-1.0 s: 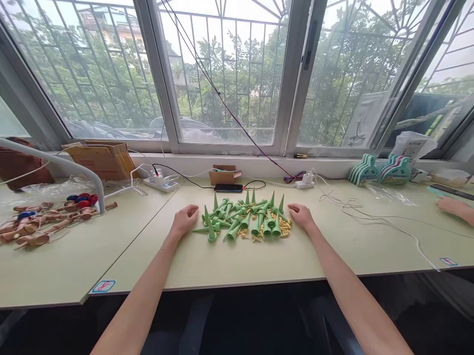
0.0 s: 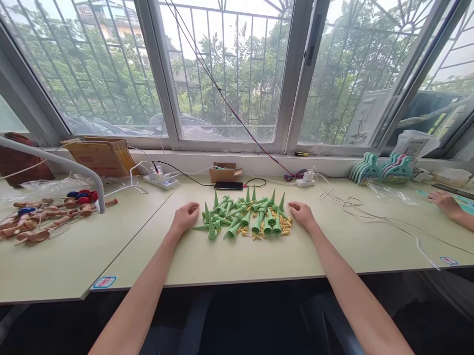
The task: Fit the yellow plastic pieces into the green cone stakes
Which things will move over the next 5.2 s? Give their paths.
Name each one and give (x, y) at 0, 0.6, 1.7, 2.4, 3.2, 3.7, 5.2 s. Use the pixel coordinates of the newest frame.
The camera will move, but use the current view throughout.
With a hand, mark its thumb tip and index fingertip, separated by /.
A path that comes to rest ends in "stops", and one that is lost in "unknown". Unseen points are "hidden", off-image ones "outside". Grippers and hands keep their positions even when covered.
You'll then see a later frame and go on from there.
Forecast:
green cone stake: (246, 219) (246, 219) (246, 219) (246, 219) (246, 219) (246, 219) (251, 207)
left hand: (197, 211)/(201, 208) (198, 210)/(200, 207) (197, 212)/(201, 208) (196, 212)/(200, 209) (197, 212)/(199, 209) (196, 209)/(198, 209) (254, 211)/(254, 205)
right hand: (291, 208)/(287, 205) (291, 208)/(287, 206) (268, 213)/(264, 211) (254, 229)/(251, 229) (256, 226)/(250, 224) (256, 226)/(248, 221) (257, 223)/(252, 220)

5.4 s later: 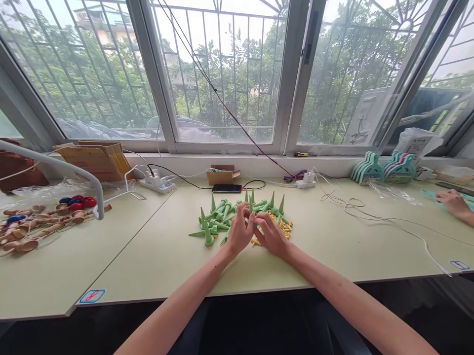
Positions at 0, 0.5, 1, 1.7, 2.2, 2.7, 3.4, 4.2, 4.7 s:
green cone stake: (250, 209) (245, 202) (247, 203) (248, 205) (251, 207) (244, 208) (255, 225) (253, 219) (254, 219)
small yellow plastic piece: hidden hidden hidden hidden hidden hidden hidden (254, 213) (264, 214)
left hand: (254, 214)/(251, 206) (247, 209)/(244, 200) (251, 213)/(249, 203) (251, 213)/(249, 205) (254, 214)/(253, 215) (249, 211)/(245, 212) (256, 212)/(253, 219) (253, 209)/(251, 215) (253, 209)/(252, 214)
right hand: (256, 227)/(252, 224) (253, 235)/(257, 240) (253, 239)/(253, 242) (249, 233)/(250, 237) (254, 232)/(249, 236) (257, 223)/(254, 229) (261, 219)/(255, 215) (261, 221)/(254, 215) (265, 217)/(265, 217)

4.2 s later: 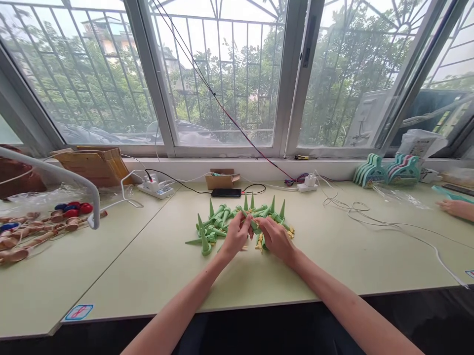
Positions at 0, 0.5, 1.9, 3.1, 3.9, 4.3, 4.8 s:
small yellow plastic piece: (254, 219) (265, 220) (254, 221) stops
right hand: (262, 227)/(254, 222) (266, 223)/(265, 223) (263, 226)/(259, 228) (261, 226)/(258, 228) (260, 231)/(254, 225) stops

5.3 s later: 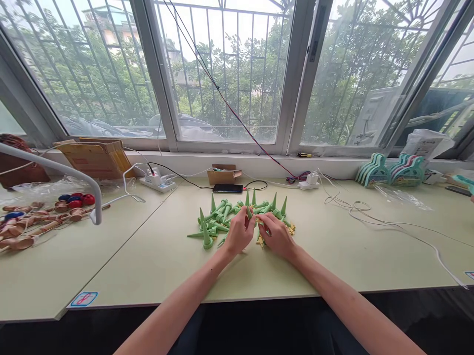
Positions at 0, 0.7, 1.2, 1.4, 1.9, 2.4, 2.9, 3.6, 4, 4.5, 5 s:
green cone stake: (249, 217) (249, 217) (251, 218) (252, 219) (255, 218) (257, 219) (260, 220) stops
left hand: (255, 216)/(253, 218) (255, 217)/(254, 219) (259, 221)/(256, 219) (260, 224)/(258, 217) (261, 227)/(260, 216) (261, 226)/(264, 216) (258, 225)/(263, 216) (254, 222)/(261, 218) (253, 222)/(261, 218) (256, 225)/(263, 218) (257, 227)/(265, 218)

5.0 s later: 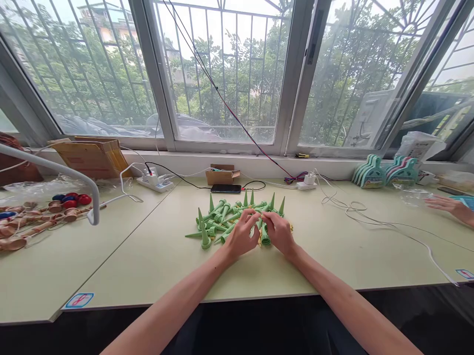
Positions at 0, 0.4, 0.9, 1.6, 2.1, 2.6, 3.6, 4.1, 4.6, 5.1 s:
green cone stake: (259, 221) (261, 221) (261, 221) (260, 220) (251, 214) (254, 213) (255, 213) (256, 214) (257, 214) (257, 219)
left hand: (255, 227)/(264, 218) (257, 228)/(267, 215) (259, 229)/(268, 214) (261, 230)/(266, 213) (249, 214)/(254, 210) (259, 219)/(258, 205) (258, 218)/(258, 210) (258, 220)/(258, 211) (258, 220)/(259, 210) (261, 226)/(261, 212)
right hand: (266, 218)/(260, 215) (267, 216)/(261, 213) (268, 216)/(262, 216) (265, 216)/(261, 215) (268, 215)/(263, 217) (266, 217)/(261, 216) (263, 218)/(260, 215) (263, 218)/(265, 228) (264, 219)/(271, 231) (265, 219)/(271, 234)

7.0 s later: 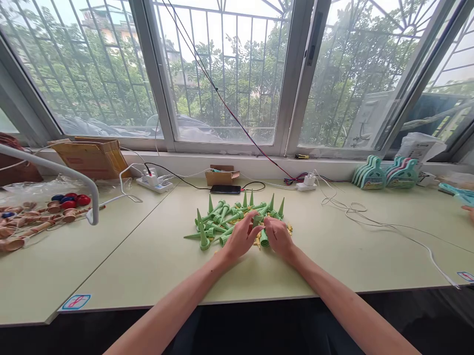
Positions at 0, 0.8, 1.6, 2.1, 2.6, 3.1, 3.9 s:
left hand: (262, 226)/(259, 218) (261, 224)/(258, 221) (260, 223)/(259, 221) (262, 222)/(259, 222) (254, 214)/(256, 216) (254, 213)/(256, 214) (257, 218)/(257, 214)
right hand: (267, 220)/(274, 235) (265, 224)/(270, 241) (260, 229)/(265, 244) (261, 228)/(268, 243) (272, 214)/(271, 229) (272, 212)/(269, 215) (264, 218)/(262, 222)

